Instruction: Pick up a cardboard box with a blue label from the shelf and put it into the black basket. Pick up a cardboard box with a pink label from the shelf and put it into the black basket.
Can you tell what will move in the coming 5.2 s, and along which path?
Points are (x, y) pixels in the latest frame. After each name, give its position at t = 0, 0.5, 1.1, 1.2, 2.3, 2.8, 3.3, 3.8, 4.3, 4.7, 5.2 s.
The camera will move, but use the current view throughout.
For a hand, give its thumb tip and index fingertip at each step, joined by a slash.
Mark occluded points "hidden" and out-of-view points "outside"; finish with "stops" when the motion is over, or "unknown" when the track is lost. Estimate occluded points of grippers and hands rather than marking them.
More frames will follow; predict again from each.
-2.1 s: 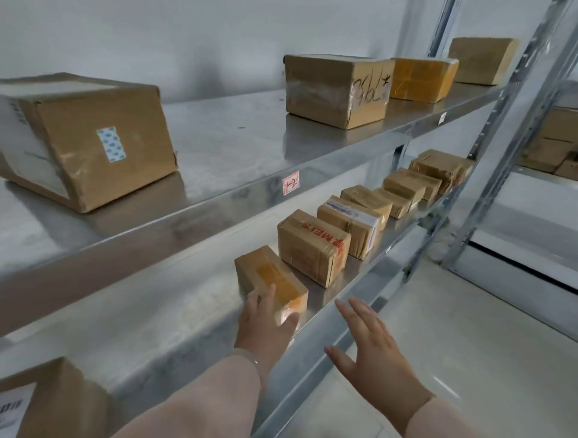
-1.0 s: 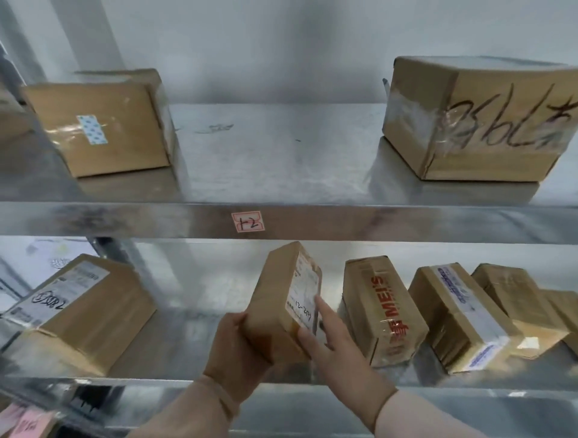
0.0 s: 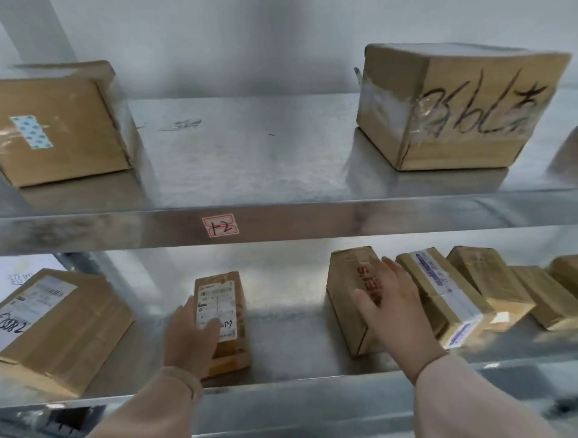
cardboard box with red print and blue label: (359, 296) (337, 297) (334, 297) (335, 295) (100, 423) outside outside outside (0, 342) (41, 344) (30, 345)
left hand: (217, 314)/(212, 305) (343, 297)/(331, 288) (307, 303)/(318, 301) (309, 303)/(309, 290) outside outside outside outside outside (6, 350)/(21, 338) outside
right hand: (357, 287)/(369, 256) (340, 331)/(348, 283) (376, 297)/(375, 277) (370, 300)/(375, 275) outside outside outside outside outside outside outside

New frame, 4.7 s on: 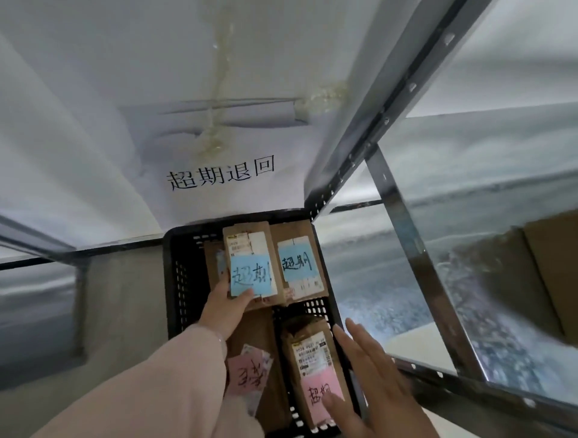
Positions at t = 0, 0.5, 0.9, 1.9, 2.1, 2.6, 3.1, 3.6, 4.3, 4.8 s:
cardboard box with red print and blue label: (252, 266) (241, 271) (241, 271) hidden hidden hidden hidden hidden hidden hidden
left hand: (254, 287)/(244, 266) (397, 437)/(378, 360) outside outside outside outside outside outside outside outside
right hand: (330, 416)/(346, 316) outside outside outside outside outside outside outside outside outside

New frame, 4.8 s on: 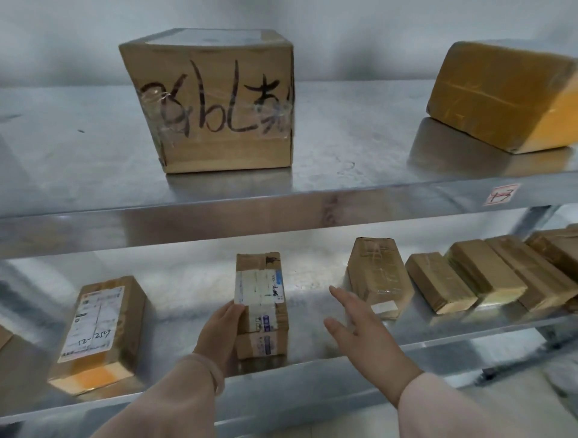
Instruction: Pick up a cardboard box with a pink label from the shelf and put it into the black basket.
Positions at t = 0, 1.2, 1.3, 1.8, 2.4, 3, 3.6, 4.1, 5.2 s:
cardboard box with pink label: (379, 275) (383, 272) (385, 269) (394, 268) (387, 266) (299, 352) hidden hidden outside
left hand: (244, 307)/(252, 308) (395, 272)/(360, 253) (386, 266)/(359, 254) (373, 281)/(364, 263) (373, 281)/(354, 267) (303, 404)/(249, 354) unknown
right hand: (326, 316)/(329, 284) (405, 284)/(391, 271) (411, 275)/(400, 260) (411, 284)/(408, 256) (404, 284)/(404, 257) (338, 393)/(329, 342) unknown

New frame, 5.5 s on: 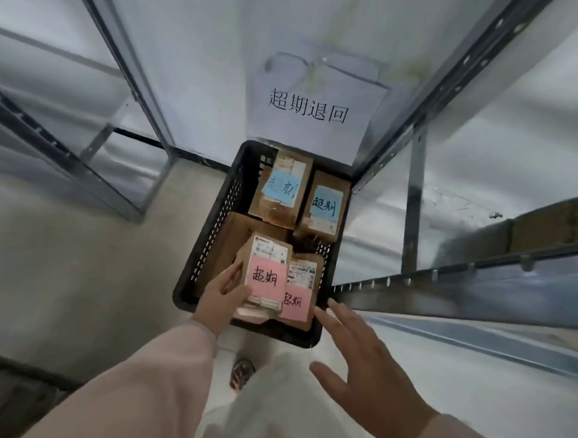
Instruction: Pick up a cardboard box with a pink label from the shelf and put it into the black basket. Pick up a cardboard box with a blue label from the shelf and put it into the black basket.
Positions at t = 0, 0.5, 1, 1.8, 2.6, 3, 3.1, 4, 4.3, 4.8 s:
cardboard box with pink label: (263, 275) (262, 285) (256, 288) stops
left hand: (248, 291)/(244, 263) (255, 308)/(252, 281) outside unknown
right hand: (307, 364)/(311, 304) (340, 396)/(343, 334) outside unknown

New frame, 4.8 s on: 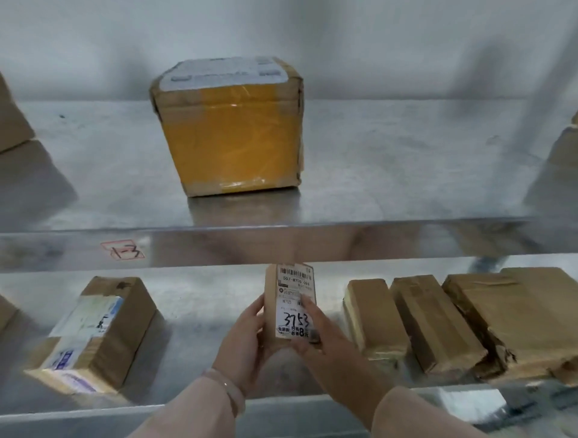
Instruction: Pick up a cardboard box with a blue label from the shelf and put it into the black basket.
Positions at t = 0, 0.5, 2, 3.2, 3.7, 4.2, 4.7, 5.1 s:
small cardboard box with white label marked 3753: (291, 304) (237, 331) (232, 339) stops
small cardboard box with blue label and barcode: (376, 318) (376, 318) (345, 313) outside hidden hidden outside outside
left hand: (271, 314)/(281, 297) (226, 339)/(222, 323) (331, 319)/(340, 314) outside unknown
right hand: (291, 338)/(296, 296) (306, 328)/(306, 298) (368, 316)/(366, 297) outside unknown

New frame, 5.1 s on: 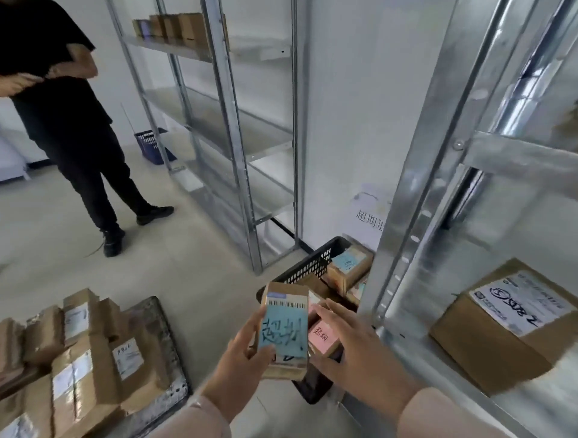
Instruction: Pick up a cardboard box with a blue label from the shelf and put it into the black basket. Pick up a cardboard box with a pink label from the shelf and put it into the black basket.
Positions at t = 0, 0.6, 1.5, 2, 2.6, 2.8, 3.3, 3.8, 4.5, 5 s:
small cardboard box with blue label and barcode: (284, 331) (303, 257) (312, 279) (305, 275) (305, 275) hidden hidden hidden hidden hidden
left hand: (269, 348)/(269, 311) (293, 261)/(299, 241) (303, 274)/(311, 263) (325, 258)/(339, 248) outside outside unknown
right hand: (308, 353)/(316, 299) (300, 263)/(321, 240) (320, 274)/(339, 267) (323, 268)/(346, 259) outside unknown

